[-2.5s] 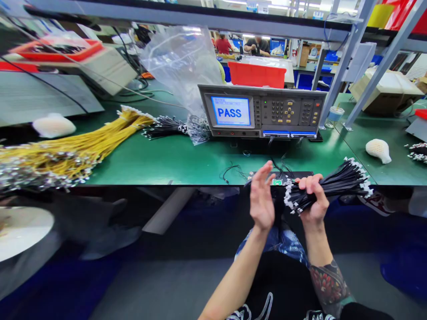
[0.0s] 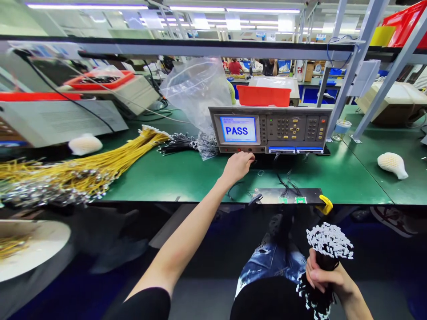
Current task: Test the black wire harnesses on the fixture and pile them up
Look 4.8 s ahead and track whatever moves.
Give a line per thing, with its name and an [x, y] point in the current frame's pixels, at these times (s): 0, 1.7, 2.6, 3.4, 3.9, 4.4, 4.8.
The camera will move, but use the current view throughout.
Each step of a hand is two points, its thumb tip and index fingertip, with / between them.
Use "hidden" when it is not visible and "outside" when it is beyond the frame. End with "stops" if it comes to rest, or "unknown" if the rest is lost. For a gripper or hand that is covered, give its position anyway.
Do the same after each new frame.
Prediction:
black wire harness bundle with white connectors: [324, 265] [308, 244] hidden [317, 235] [299, 235] [301, 238] [286, 244]
thin rubber band: hidden [273, 231] [287, 219] [292, 227] hidden hidden hidden
left hand: [251, 160]/[253, 162] [275, 273]/[285, 209] [282, 230]/[286, 233] [282, 230]/[288, 204] [303, 276]/[301, 210] [290, 241]/[295, 236] [288, 237]/[288, 223]
right hand: [310, 275]/[318, 274] [290, 264]/[292, 255] unknown

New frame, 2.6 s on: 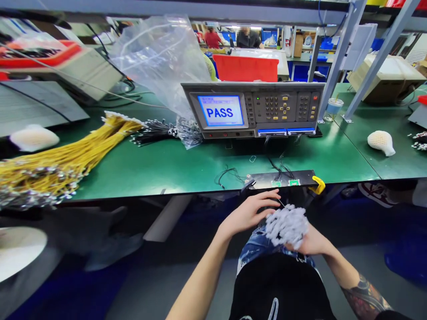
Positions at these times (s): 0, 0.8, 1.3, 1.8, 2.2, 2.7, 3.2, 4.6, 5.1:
black wire harness bundle with white connectors: hidden [310, 214] [292, 215] [294, 218] [280, 225] [286, 235] [291, 247] [354, 171] [350, 170]
thin rubber band: [280, 202] [286, 209] hidden hidden hidden hidden hidden hidden hidden
left hand: [276, 212]/[280, 215] [276, 213]/[281, 188] [298, 252]/[294, 192] [284, 222]/[289, 217] [282, 219]/[281, 206] [279, 212]/[280, 212] [283, 229]/[294, 215] unknown

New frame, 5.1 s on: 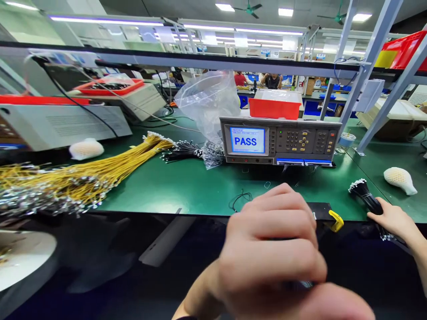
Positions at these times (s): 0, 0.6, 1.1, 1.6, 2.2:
black wire harness bundle with white connectors: [371, 204] [373, 204] [365, 181] [359, 168] [363, 169]
right hand: [368, 211]/[370, 204] [369, 213]/[369, 204] [363, 186]/[365, 179] [358, 174]/[361, 166] [373, 174]/[365, 164]

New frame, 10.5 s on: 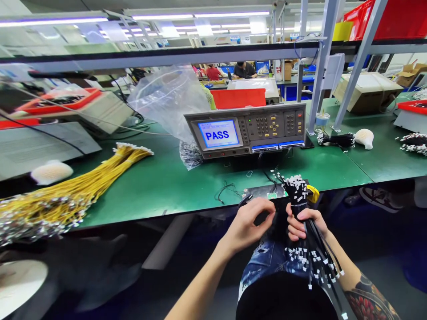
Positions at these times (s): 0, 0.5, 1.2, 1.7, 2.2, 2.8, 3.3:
black wire harness bundle with white connectors: [307, 231] [295, 230] [302, 234] [296, 242] [293, 286] [309, 238] [297, 240]
thin rubber band: [283, 210] [286, 208] [283, 214] [261, 209] [232, 201] [197, 191] [227, 175]
left hand: [271, 213]/[274, 217] [278, 210]/[284, 214] [271, 220]/[274, 222] [261, 206]/[261, 212] [289, 223]/[283, 231] [206, 189]/[205, 192] [212, 181]/[215, 177]
right hand: [298, 219]/[292, 215] [281, 222]/[288, 230] [292, 234]/[286, 228] [291, 256]/[286, 248] [288, 311]/[290, 299] [298, 244]/[296, 235] [285, 246]/[284, 238]

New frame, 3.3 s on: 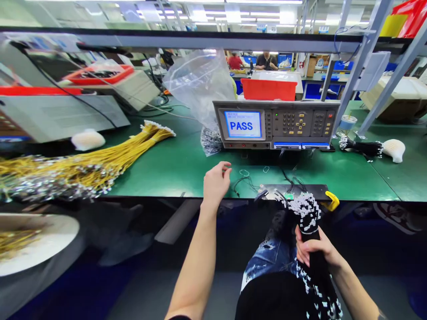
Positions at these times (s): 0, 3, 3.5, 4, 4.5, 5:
black wire harness bundle with white connectors: [314, 249] [214, 164] [177, 196] [243, 232] [277, 234] [283, 236]
thin rubber band: hidden hidden hidden [238, 218] [276, 228] [282, 239]
left hand: [229, 172]/[233, 169] [221, 167]/[223, 163] [197, 185]/[196, 186] [261, 219]/[257, 219] [292, 239]/[286, 232] [296, 254]/[292, 241]

